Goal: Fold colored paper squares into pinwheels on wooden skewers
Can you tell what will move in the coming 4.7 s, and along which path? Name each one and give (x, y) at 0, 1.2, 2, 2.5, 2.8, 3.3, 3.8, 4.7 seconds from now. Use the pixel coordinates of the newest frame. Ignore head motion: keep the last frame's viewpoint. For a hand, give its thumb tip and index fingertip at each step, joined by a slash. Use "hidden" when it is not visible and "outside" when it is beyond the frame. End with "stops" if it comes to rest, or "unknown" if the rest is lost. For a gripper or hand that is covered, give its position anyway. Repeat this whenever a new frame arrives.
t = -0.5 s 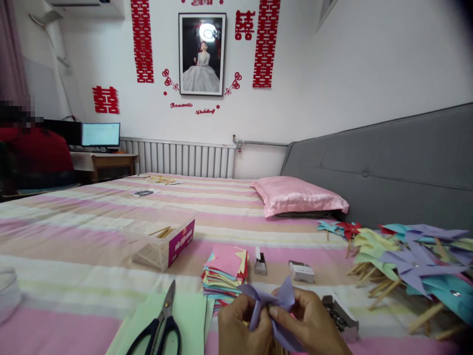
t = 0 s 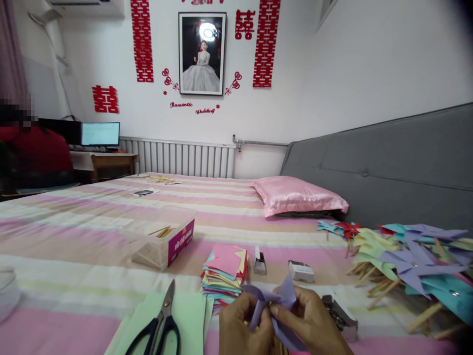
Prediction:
purple paper pinwheel: (271, 303) (297, 278) (298, 279) (301, 297) (299, 326) (288, 322) stops
wooden skewer: hidden hidden hidden (262, 303) (265, 302) (267, 310) stops
left hand: (266, 310)/(269, 323) (252, 283)/(254, 298) (233, 328)/(238, 330) (259, 309)/(261, 315) (264, 304)/(260, 312) (269, 316)/(265, 319) stops
right hand: (268, 308)/(268, 306) (297, 277)/(294, 272) (299, 279)/(296, 273) (302, 292)/(296, 287) (298, 326)/(298, 321) (285, 318)/(290, 317) stops

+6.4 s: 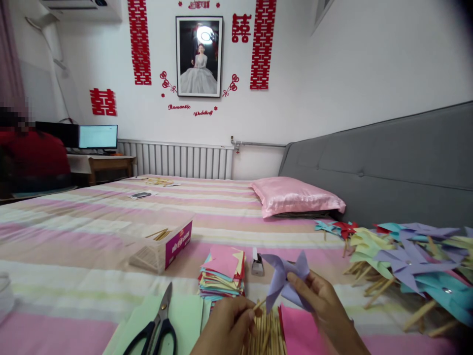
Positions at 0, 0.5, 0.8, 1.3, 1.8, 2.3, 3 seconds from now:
purple paper pinwheel: (285, 275) (269, 257) (268, 256) (280, 269) (283, 273) (287, 274) (272, 261)
wooden skewer: (259, 304) (249, 290) (251, 285) (257, 293) (259, 298) (261, 301) (256, 297)
left hand: (253, 309)/(258, 332) (251, 293)/(256, 306) (252, 292)/(255, 306) (254, 301)/(259, 317) (256, 302)/(259, 318) (260, 308)/(264, 326) (259, 301)/(262, 317)
right hand: (290, 273)/(283, 268) (291, 272)/(288, 274) (287, 273)/(285, 277) (303, 264)/(304, 254) (292, 274)/(285, 262) (287, 275)/(282, 268) (293, 271)/(287, 257)

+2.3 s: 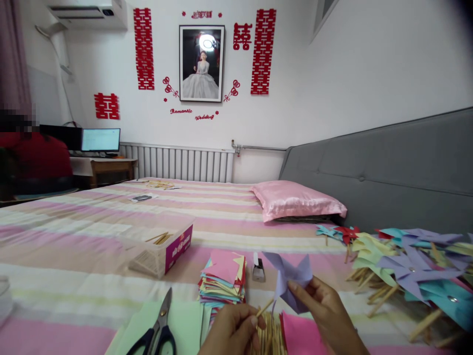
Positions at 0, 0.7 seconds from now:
purple paper pinwheel: (289, 280) (273, 267)
left hand: (262, 316)/(266, 334) (261, 308)/(264, 325)
right hand: (289, 282)/(284, 274) (295, 277)/(289, 262)

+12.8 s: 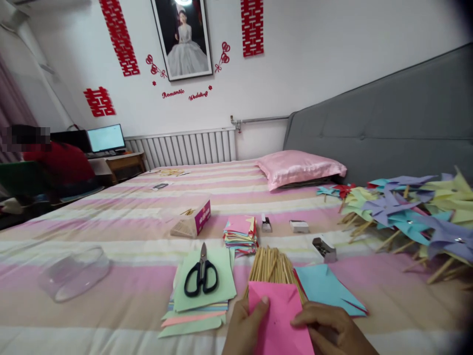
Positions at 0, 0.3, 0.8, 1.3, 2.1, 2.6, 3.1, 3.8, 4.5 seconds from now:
bright pink paper square: (276, 319) (279, 327) (281, 327) (283, 328) (287, 329) (284, 322) (283, 310) (283, 315) (267, 303)
left hand: (269, 293)/(279, 299) (272, 297)/(282, 311) (273, 296)/(278, 317) (280, 304)/(284, 325) (290, 317)/(295, 328) unknown
right hand: (303, 323)/(292, 326) (298, 344)/(294, 350) (296, 340)/(303, 347) (295, 334)/(300, 340) (296, 327)/(303, 338) (293, 322)/(296, 322) (290, 297)/(295, 265) (299, 287)/(301, 271) unknown

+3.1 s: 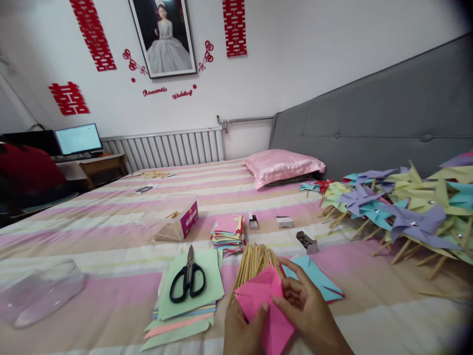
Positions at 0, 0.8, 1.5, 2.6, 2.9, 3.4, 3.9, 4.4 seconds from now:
bright pink paper square: (268, 307) (268, 311) (252, 302) (260, 302) (261, 302) (262, 301) (270, 312) (269, 324)
left hand: (268, 301)/(268, 292) (269, 306)/(262, 295) (251, 295)/(250, 293) (264, 301)/(263, 306) (266, 301)/(264, 308) (264, 298)/(259, 293) (261, 303)/(267, 314) (277, 328)/(274, 332)
right hand: (273, 293)/(278, 261) (281, 282)/(284, 266) unknown

